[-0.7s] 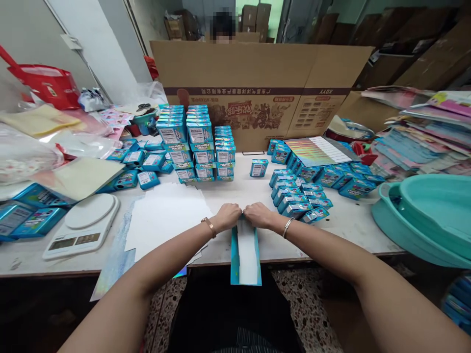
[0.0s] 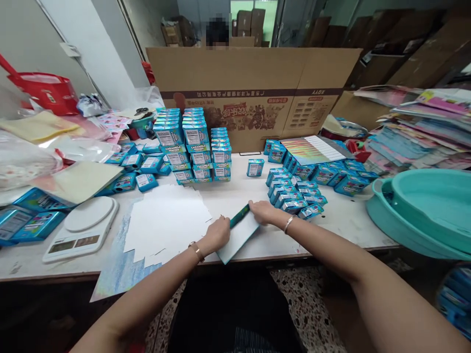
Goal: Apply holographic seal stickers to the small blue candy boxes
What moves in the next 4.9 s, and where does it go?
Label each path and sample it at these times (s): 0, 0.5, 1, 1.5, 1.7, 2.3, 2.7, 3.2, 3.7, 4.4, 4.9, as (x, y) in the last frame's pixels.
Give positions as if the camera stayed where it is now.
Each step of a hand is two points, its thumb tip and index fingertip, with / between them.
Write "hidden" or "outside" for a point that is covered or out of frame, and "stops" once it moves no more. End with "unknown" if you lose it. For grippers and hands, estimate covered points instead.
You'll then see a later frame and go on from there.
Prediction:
blue and white cardboard display tray: (238, 235) (241, 236) (242, 225) (237, 222) (238, 219) (243, 224) (245, 230) (246, 228) (246, 224) stops
bunch of small blue candy boxes: (288, 200) (288, 200) (288, 200) (288, 200) (281, 200) (273, 203) (235, 203) (237, 204) (241, 197) stops
bunch of small blue candy boxes: (278, 178) (278, 178) (278, 178) (278, 178) (278, 178) (278, 178) (278, 178) (278, 178) (278, 178) (276, 189) (276, 191)
small blue candy box: (255, 168) (255, 168) (255, 168) (255, 168) (255, 168) (255, 168) (255, 168) (255, 168) (252, 169) (275, 176) (275, 176)
left hand: (225, 229)/(229, 225) (226, 222)/(230, 224) (220, 207)/(225, 203) (227, 211)/(226, 197) (226, 211)/(224, 196) (233, 219)/(228, 200) (234, 221)/(228, 200) (240, 222)/(227, 194) (247, 214)/(231, 189) stops

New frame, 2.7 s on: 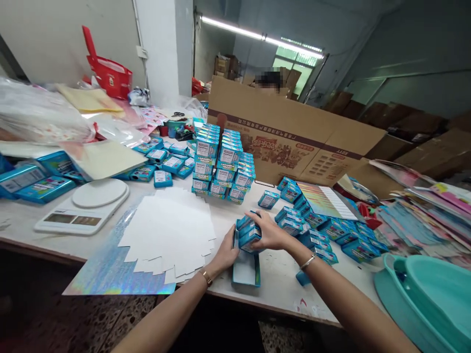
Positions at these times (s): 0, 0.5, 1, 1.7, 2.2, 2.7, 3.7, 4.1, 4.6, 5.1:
blue and white cardboard display tray: (246, 263) (248, 262) (249, 258) (249, 258) (249, 257) (249, 259) (249, 263) (247, 261) (248, 252) (249, 254)
bunch of small blue candy boxes: (248, 231) (248, 232) (253, 226) (253, 226) (253, 226) (253, 226) (253, 226) (253, 226) (253, 223) (255, 223)
bunch of small blue candy boxes: (289, 221) (289, 221) (289, 221) (286, 228) (286, 230) (288, 240) (251, 256) (253, 254) stops
small blue candy box: (269, 199) (269, 199) (265, 200) (287, 215) stops
left hand: (237, 249)/(236, 223) (243, 252)/(238, 218) (254, 246)/(243, 214) (253, 245)/(247, 214) (252, 245)/(244, 213) (239, 266)/(231, 236) (244, 290)/(240, 243) (252, 276)/(242, 244) (248, 257)/(244, 244) unknown
right hand: (252, 248)/(245, 211) (246, 241)/(244, 213) (268, 203)/(267, 194) (289, 242)/(286, 219) (286, 245)/(287, 223) (291, 251)/(282, 226) (264, 275)/(244, 239) (267, 275)/(243, 236) (259, 270)/(264, 239) (261, 252)/(264, 236)

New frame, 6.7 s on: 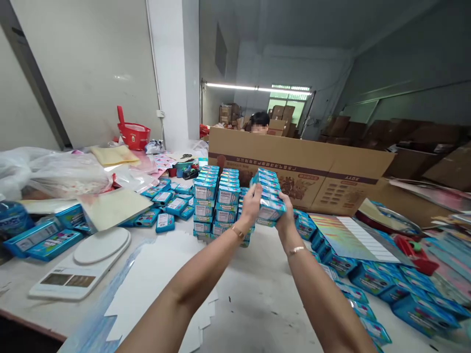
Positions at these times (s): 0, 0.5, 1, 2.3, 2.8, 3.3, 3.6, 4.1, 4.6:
blue and white cardboard display tray: (268, 206) (252, 206) stops
bunch of small blue candy boxes: (266, 181) (253, 179) stops
bunch of small blue candy boxes: (271, 200) (254, 195) stops
blue and white cardboard display tray: hidden hidden (174, 292) (176, 278) (190, 310) outside outside outside outside
right hand: (278, 191)/(269, 189) (271, 191)/(265, 191) (246, 333)/(245, 320) (203, 269)/(213, 256) (223, 292)/(227, 280) (285, 321)/(280, 289) (286, 314)/(279, 288) (292, 316)/(287, 300) (281, 308)/(276, 299)

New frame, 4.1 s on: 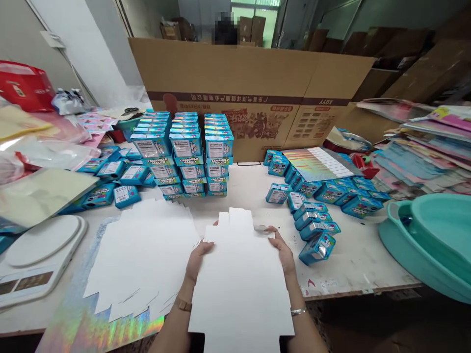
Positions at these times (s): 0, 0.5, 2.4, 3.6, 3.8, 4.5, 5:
blue and white cardboard display tray: (240, 279) (238, 284) (234, 273) (246, 265) (247, 256) (239, 259) (234, 263)
left hand: (215, 241)/(222, 227) (222, 231)/(228, 225) (233, 254)/(238, 251) (230, 248)/(236, 250) (231, 237)/(234, 231) (203, 243)/(217, 233) (219, 259)/(225, 240)
right hand: (269, 240)/(265, 229) (259, 238)/(254, 233) (261, 243)/(263, 234) unknown

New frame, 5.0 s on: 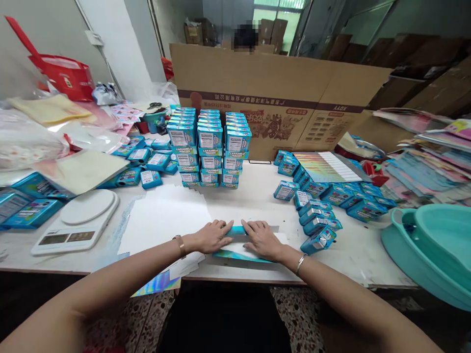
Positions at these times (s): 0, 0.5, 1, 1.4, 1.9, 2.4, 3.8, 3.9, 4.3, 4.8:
blue and white cardboard display tray: (241, 245) (243, 246) (248, 236) (255, 242) (258, 249) (250, 262) (247, 240) stops
left hand: (229, 239)/(234, 225) (226, 230)/(229, 233) (233, 223)/(235, 222) (235, 239)/(236, 239) (234, 242)/(236, 243) (239, 302)/(236, 293) (240, 269)/(243, 246) (241, 271)/(246, 248) (244, 271)/(245, 246) (241, 271)/(248, 273)
right hand: (248, 238)/(241, 223) (253, 230)/(250, 232) (260, 226)/(252, 223) (273, 237)/(260, 229) (271, 243)/(257, 227) (276, 286)/(260, 276) (259, 274)/(259, 276) (260, 274)/(259, 277) (258, 266)/(262, 277) (256, 270)/(256, 259)

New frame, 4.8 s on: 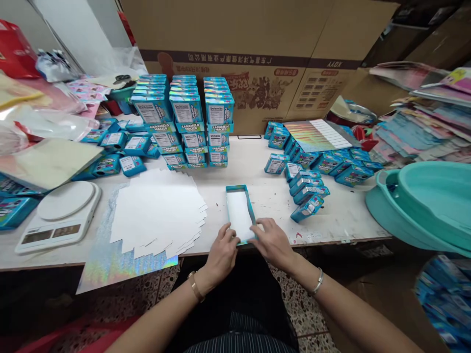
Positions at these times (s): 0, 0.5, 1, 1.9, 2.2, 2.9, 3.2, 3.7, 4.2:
blue and white cardboard display tray: (240, 215) (243, 211) (240, 205) (243, 204) (243, 206) (247, 215) stops
bunch of small blue candy boxes: (308, 196) (308, 196) (308, 196) (305, 194) (306, 198) (242, 191) (243, 188) (244, 190) (247, 191)
small blue candy box: (303, 176) (303, 176) (303, 176) (303, 176) (303, 176) (303, 176) (303, 176) (303, 176) (301, 186)
left hand: (234, 243)/(241, 244) (233, 244)/(243, 246) (228, 233)/(236, 236) (238, 231)/(243, 234) (242, 238)/(248, 228) (243, 232)/(241, 235) (243, 232)/(240, 236) (249, 235)/(251, 225) (280, 162)/(283, 152)
right hand: (248, 240)/(248, 231) (251, 244)/(248, 242) (247, 241)/(244, 229) (305, 211)/(304, 177) (314, 212)/(303, 183) (248, 205)/(234, 173) (249, 202)/(235, 173) (243, 200)/(241, 166) (305, 192)/(301, 182)

